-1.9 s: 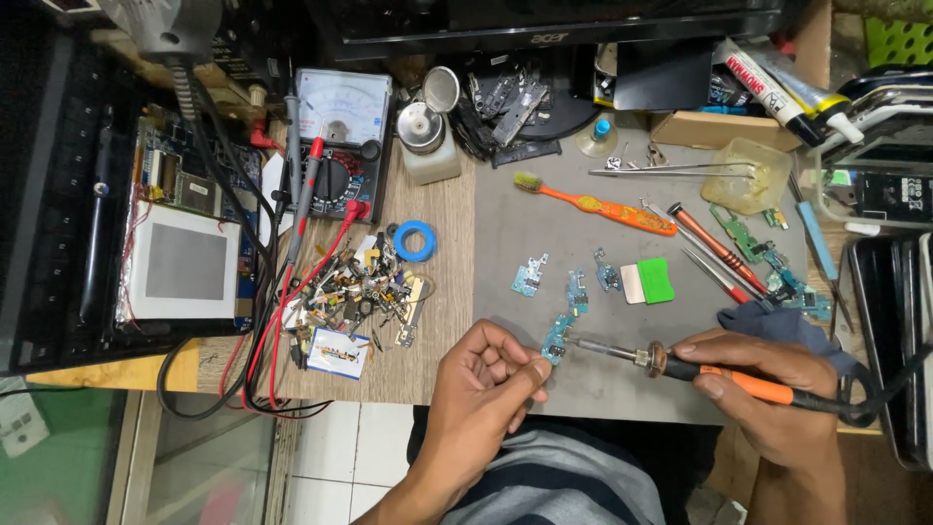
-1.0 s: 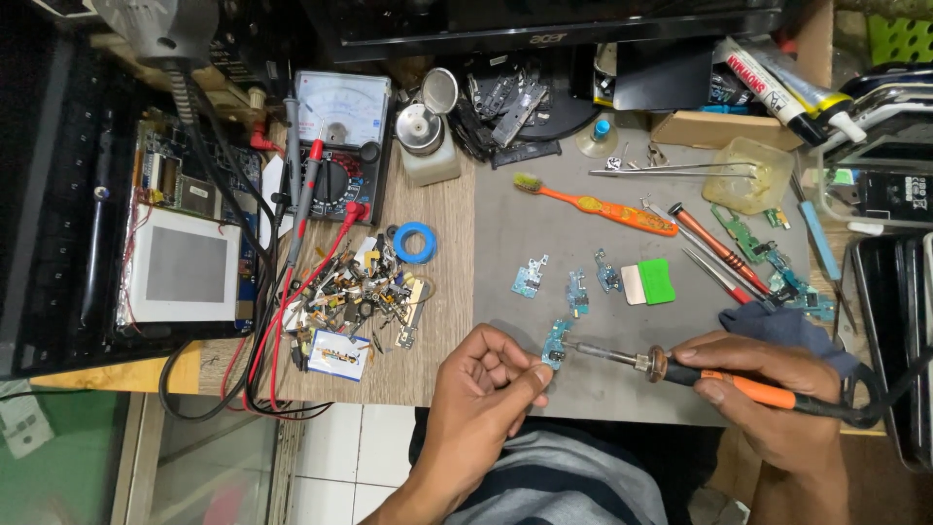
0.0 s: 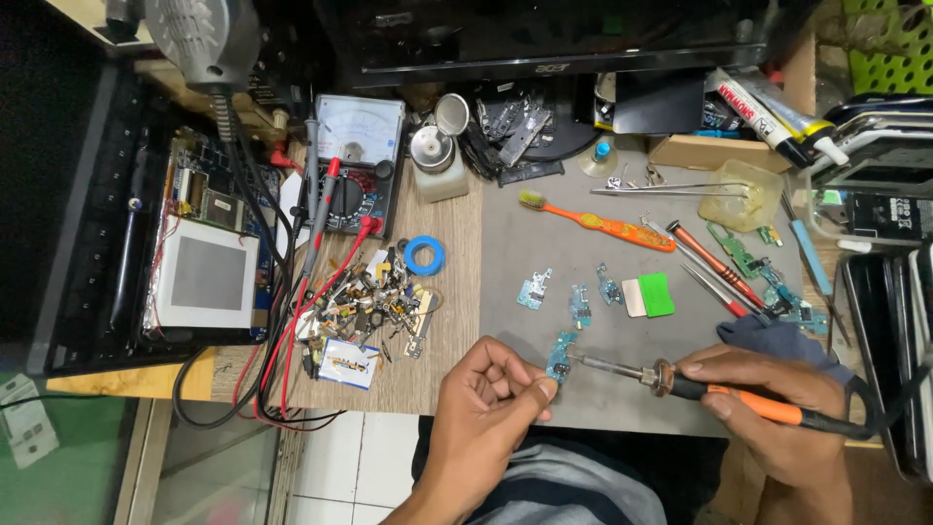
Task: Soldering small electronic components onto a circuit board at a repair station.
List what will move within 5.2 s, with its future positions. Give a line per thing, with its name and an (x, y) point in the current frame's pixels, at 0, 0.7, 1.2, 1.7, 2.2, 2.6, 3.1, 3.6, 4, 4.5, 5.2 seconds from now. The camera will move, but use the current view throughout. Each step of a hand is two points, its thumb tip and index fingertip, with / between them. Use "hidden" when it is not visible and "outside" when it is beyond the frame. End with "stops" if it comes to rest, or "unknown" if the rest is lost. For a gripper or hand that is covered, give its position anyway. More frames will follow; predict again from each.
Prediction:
small teal circuit board: (561, 357) (570, 371) (567, 352) (565, 337) (556, 334) stops
orange and black soldering iron: (706, 391) (727, 413) (742, 406) (755, 399) (728, 384) (706, 379) (695, 377) stops
left hand: (549, 383)/(523, 386) (556, 399)/(528, 403) (570, 404)/(527, 408) (555, 365)/(522, 368) (549, 360)/(520, 368) (550, 361)/(523, 366) (550, 357)/(520, 366) (548, 356)/(518, 368) stops
right hand: (705, 395)/(694, 367) (730, 413)/(710, 378) unknown

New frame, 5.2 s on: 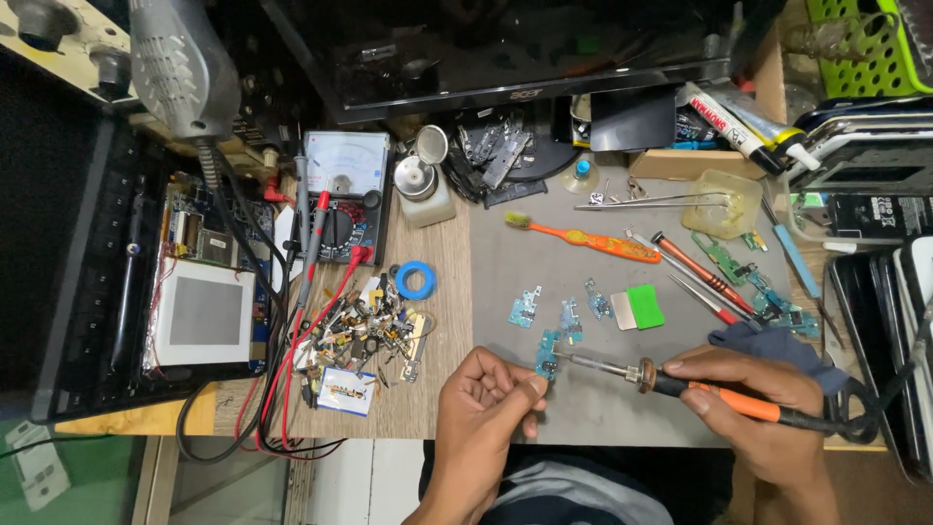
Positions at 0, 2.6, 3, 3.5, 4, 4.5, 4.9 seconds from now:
small teal circuit board: (548, 356) (570, 436) (544, 372) (551, 361) stops
orange and black soldering iron: (687, 389) hidden (779, 431) (706, 393) (700, 392) (693, 388) (693, 387)
left hand: (540, 379)/(508, 395) (543, 450)/(496, 456) (539, 400)/(493, 416) (543, 388)/(533, 370) stops
right hand: (686, 393)/(677, 365) (864, 477)/(837, 448) (796, 424)/(772, 387) (703, 396)/(695, 367) (696, 396)/(687, 369) (688, 390)/(682, 364) (688, 389)/(684, 363)

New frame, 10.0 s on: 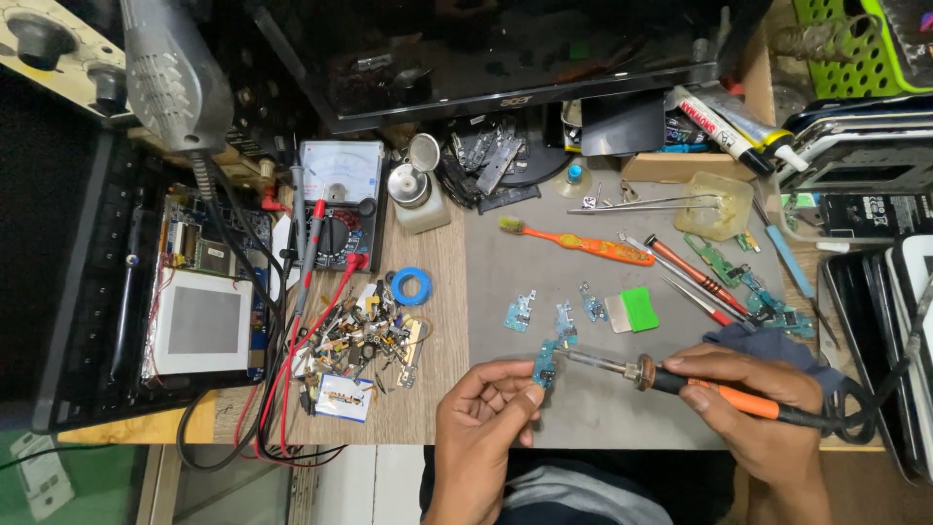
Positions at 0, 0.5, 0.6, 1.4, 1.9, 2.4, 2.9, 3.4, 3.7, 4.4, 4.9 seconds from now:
small teal circuit board: (545, 365) (546, 365) (545, 364) (546, 365) (547, 365) (546, 365) (546, 365) (549, 374) (558, 403) (552, 393) (548, 386)
orange and black soldering iron: (685, 385) (685, 385) (685, 385) (687, 386) (687, 386) (686, 386) (686, 386) (702, 398) (737, 435) (754, 438) (763, 440)
left hand: (540, 390)/(534, 369) (539, 390)/(533, 368) (539, 390)/(533, 368) (540, 390)/(535, 368) (539, 390)/(535, 369) (539, 391)/(535, 370) (539, 391)/(535, 371) (540, 401)/(536, 381) (548, 433)/(543, 410) unknown
right hand: (682, 387)/(677, 361) (682, 388)/(678, 362) (683, 387)/(678, 361) (683, 387)/(678, 363) (682, 388)/(677, 362) (681, 389)/(679, 362) (683, 388)/(680, 362) (700, 401)/(694, 371) (737, 438)/(713, 396) unknown

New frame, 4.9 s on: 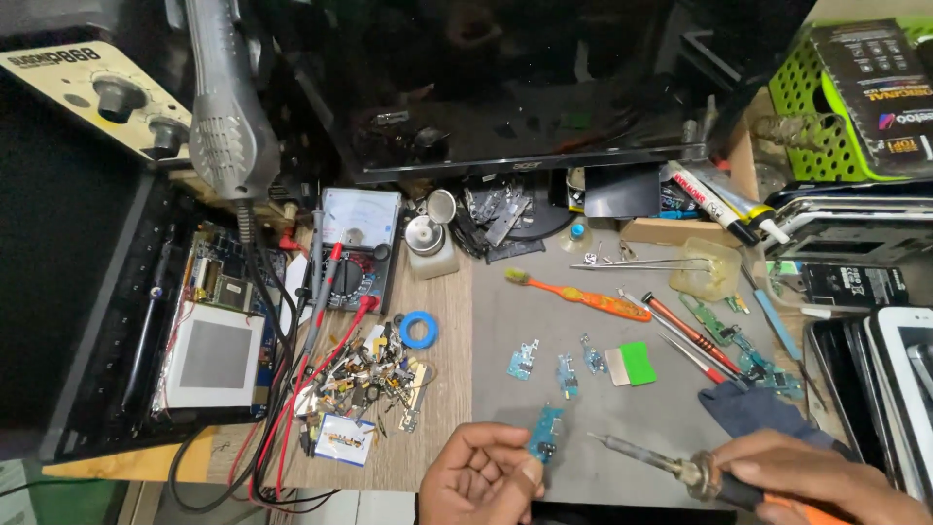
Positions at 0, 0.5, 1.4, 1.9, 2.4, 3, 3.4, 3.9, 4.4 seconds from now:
orange and black soldering iron: (752, 497) (718, 480) (709, 478) (713, 481) stops
right hand: (767, 504)/(727, 452) (714, 476)/(697, 444) (708, 484)/(693, 439) stops

